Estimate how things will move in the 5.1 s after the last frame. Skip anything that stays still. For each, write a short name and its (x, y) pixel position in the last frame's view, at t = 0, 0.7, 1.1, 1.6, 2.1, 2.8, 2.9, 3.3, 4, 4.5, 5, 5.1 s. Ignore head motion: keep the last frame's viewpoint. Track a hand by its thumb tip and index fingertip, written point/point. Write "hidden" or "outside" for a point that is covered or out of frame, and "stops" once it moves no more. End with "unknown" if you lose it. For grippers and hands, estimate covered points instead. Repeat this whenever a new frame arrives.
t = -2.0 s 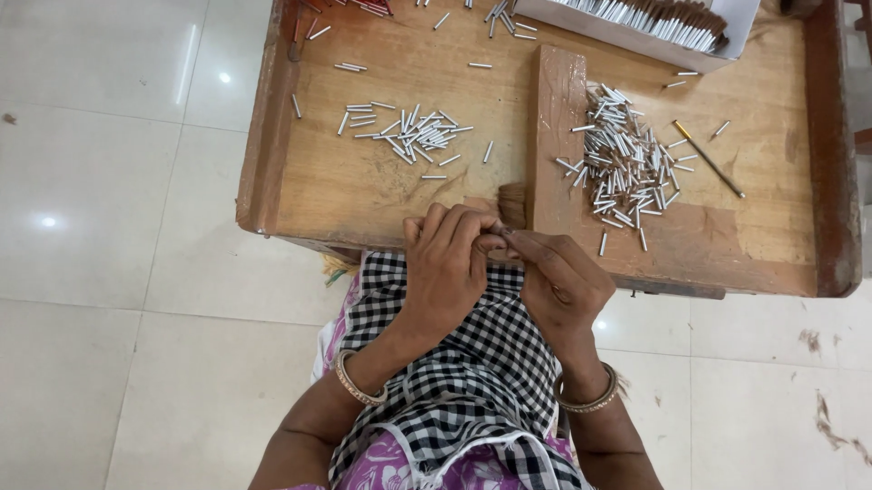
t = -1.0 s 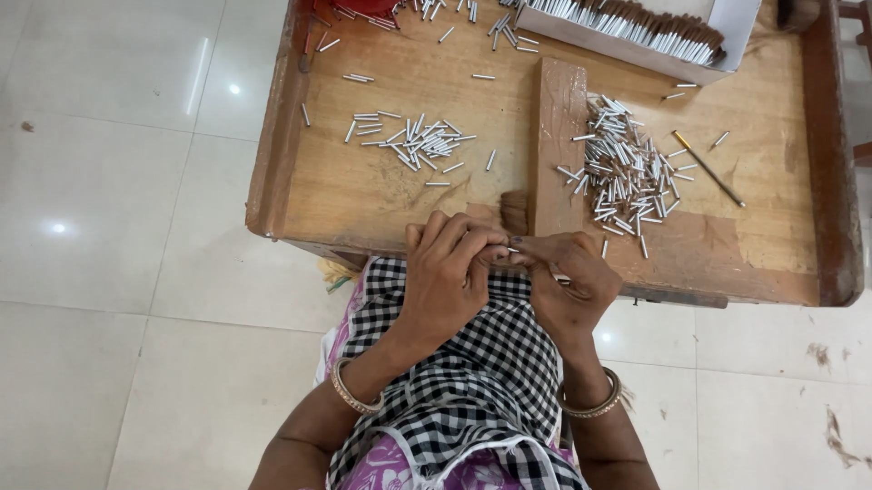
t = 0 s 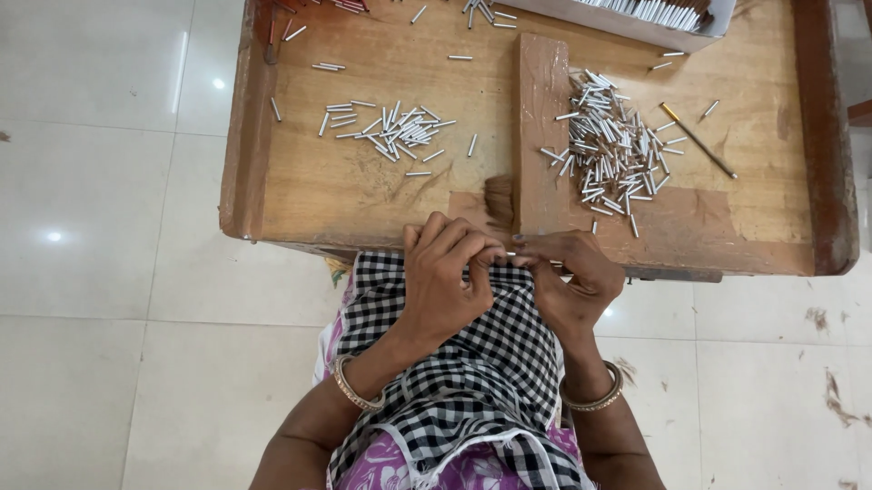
small silver metal tube: (417, 174) (417, 174) (417, 174) (417, 174) (417, 174) (417, 174) (417, 174) (417, 174) (417, 174) (497, 242) (511, 248) (509, 246)
bundle of brown bristles: (499, 199) (499, 199) (499, 199) (495, 210) (490, 220) (500, 224) (503, 232) (502, 225) (500, 214) stops
left hand: (486, 249)/(493, 256) (490, 253)/(496, 259) (498, 258)/(479, 193) (468, 192)/(487, 148) (460, 206)/(487, 163) (490, 239)/(491, 223) (491, 238)/(493, 223) (515, 236)/(508, 228) (501, 253)/(499, 246) (487, 236)/(490, 227) (487, 241)/(493, 236) (489, 237)/(491, 235)
right hand: (537, 254)/(527, 241) (538, 260)/(522, 257) (525, 231)/(557, 178) (494, 240)/(504, 200) (498, 247)/(505, 226) (507, 240)/(510, 231) (520, 246)/(522, 236) (522, 256)/(538, 218) (535, 251)/(520, 244) (532, 243)/(524, 235) (549, 245)/(534, 238) (549, 247)/(535, 236)

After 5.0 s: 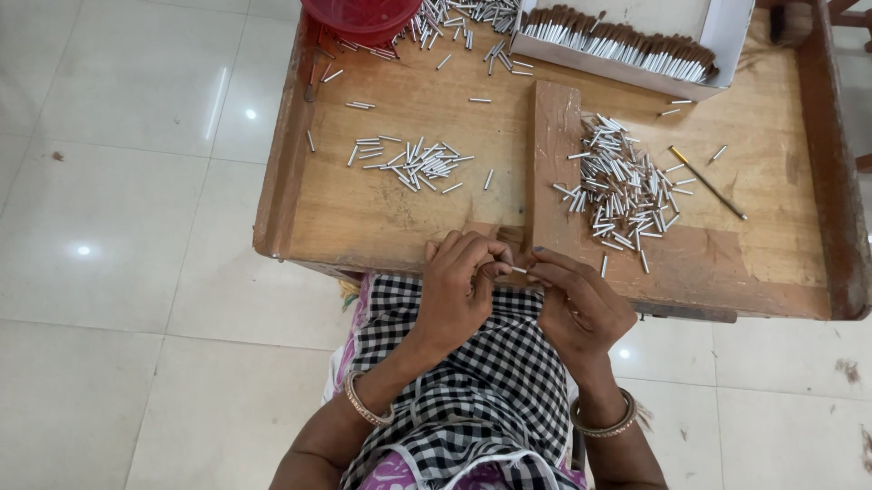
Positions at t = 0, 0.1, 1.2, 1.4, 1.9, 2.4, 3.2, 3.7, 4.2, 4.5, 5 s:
small silver metal tube: (518, 269) (516, 268) (502, 263) (498, 262) (499, 269) (498, 274) (492, 272) (473, 250) (487, 269) (500, 280) (507, 290)
left hand: (496, 266)/(502, 260) (498, 262)/(501, 260) (491, 272)/(498, 260) (481, 266)/(491, 257) (504, 272)/(500, 264) (503, 282)/(502, 272) (497, 280)/(496, 270) (463, 254)/(473, 243) (484, 264)/(483, 263) (495, 270)/(491, 275) (498, 282)/(497, 284)
right hand: (556, 272)/(541, 264) (555, 273)/(541, 262) (526, 263)/(518, 262) (535, 282)/(532, 276) (546, 270)/(550, 249) (541, 266)/(531, 268) (548, 269)/(528, 267) (522, 268)/(523, 259) (524, 271)/(507, 259) (528, 277)/(523, 272) (534, 288)/(525, 282)

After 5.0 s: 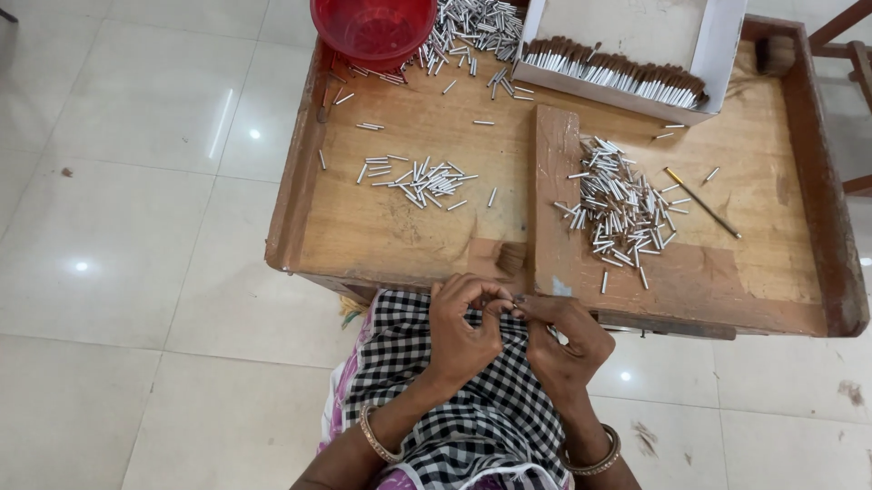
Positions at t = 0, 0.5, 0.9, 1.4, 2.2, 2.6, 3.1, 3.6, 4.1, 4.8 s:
small silver metal tube: (514, 305) (520, 308) (518, 307) (518, 316) (559, 256) hidden hidden hidden hidden (574, 260)
left hand: (503, 300)/(502, 301) (512, 301)/(509, 304) (508, 300)/(508, 304) (505, 307)/(505, 312) (487, 273)/(489, 232) (485, 246)/(511, 213) (494, 275)/(502, 252) (501, 280)/(501, 264) (528, 282)/(523, 271) (523, 292)/(523, 291)
right hand: (537, 305)/(529, 299) (542, 313)/(538, 303) (543, 306)/(536, 305) (541, 314)/(529, 312) (563, 289)/(573, 270) (514, 286)/(522, 262) (514, 280)/(513, 268) (514, 276)/(513, 264) (535, 283)/(541, 280) (561, 288)/(545, 282)

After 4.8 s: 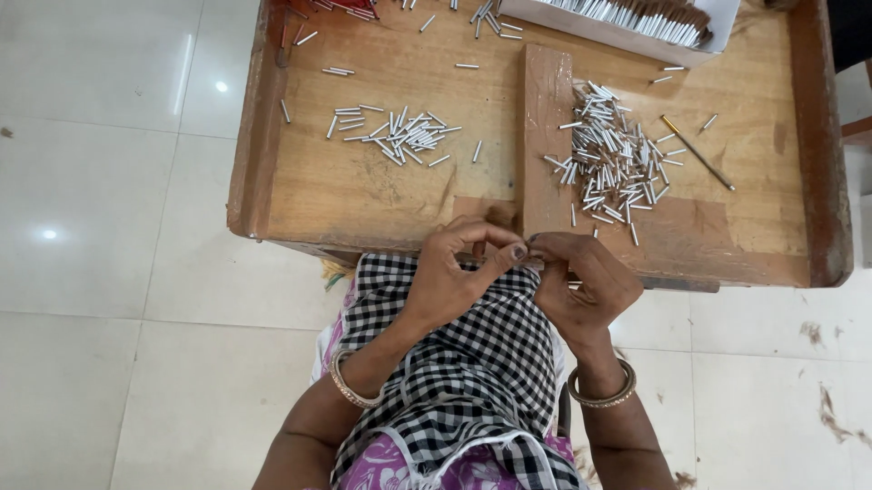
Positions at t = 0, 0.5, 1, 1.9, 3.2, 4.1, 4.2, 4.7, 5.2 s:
small silver metal tube: hidden hidden (524, 247) (504, 236) (496, 244) (474, 231) (476, 232) (491, 247) (504, 257)
left hand: (520, 251)/(520, 249) (450, 172)/(446, 160) (505, 245)/(513, 236) (497, 233)/(493, 229) (477, 243)/(484, 239) (455, 235)/(463, 227) (461, 236)/(464, 227) (473, 246)/(479, 242) (486, 252)/(490, 257)
right hand: (560, 246)/(544, 240) (546, 245)/(531, 230) (547, 246)/(545, 241) (540, 252)/(523, 228) (545, 234)/(524, 232) (520, 249)/(523, 238) (519, 245)/(520, 235) (519, 252)/(505, 235) (527, 261)/(517, 248)

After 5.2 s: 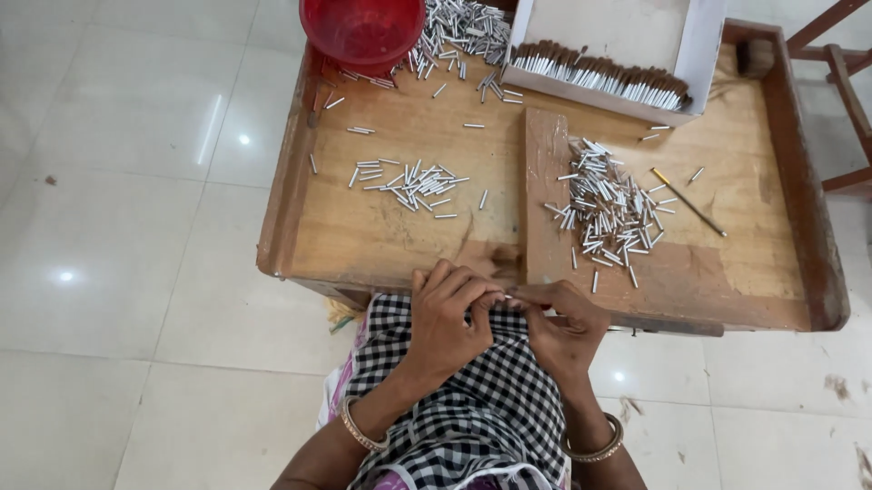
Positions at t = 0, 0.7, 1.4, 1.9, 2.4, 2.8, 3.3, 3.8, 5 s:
left hand: (489, 291)/(493, 296) (446, 312)/(451, 299) (363, 370)/(361, 339) unknown
right hand: (528, 301)/(518, 288) (610, 257)/(615, 236) (641, 205)/(666, 181) (656, 206)/(671, 193) (649, 211)/(661, 196) (656, 210)/(668, 197) (651, 209)/(661, 198) (609, 236)/(612, 216) (510, 280)/(514, 259)

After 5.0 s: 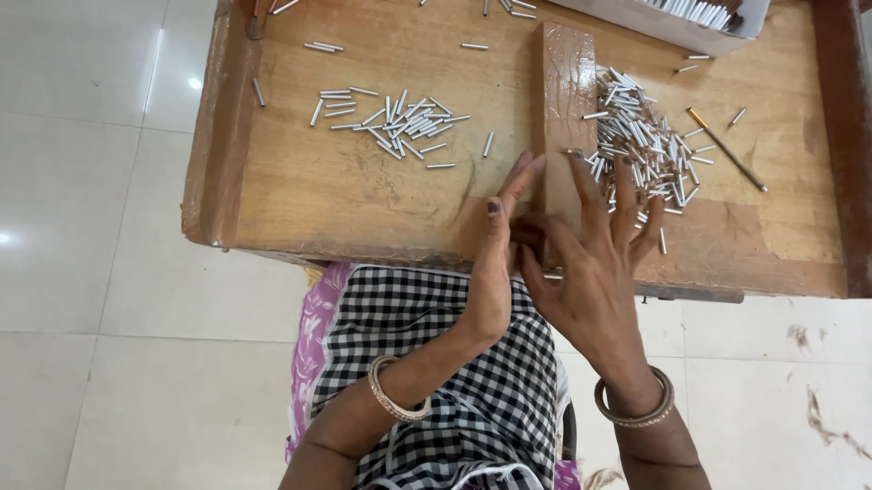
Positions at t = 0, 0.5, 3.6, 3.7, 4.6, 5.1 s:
left hand: (485, 204)/(532, 160) (477, 213)/(525, 169) (513, 469)/(514, 451) (518, 378)/(522, 361) (507, 220)/(509, 180) (513, 233)/(507, 214)
right hand: (525, 250)/(531, 226) (527, 254)/(533, 224) (671, 196)/(691, 179) (655, 201)/(682, 179) (528, 227)/(535, 219) (529, 231)/(541, 221)

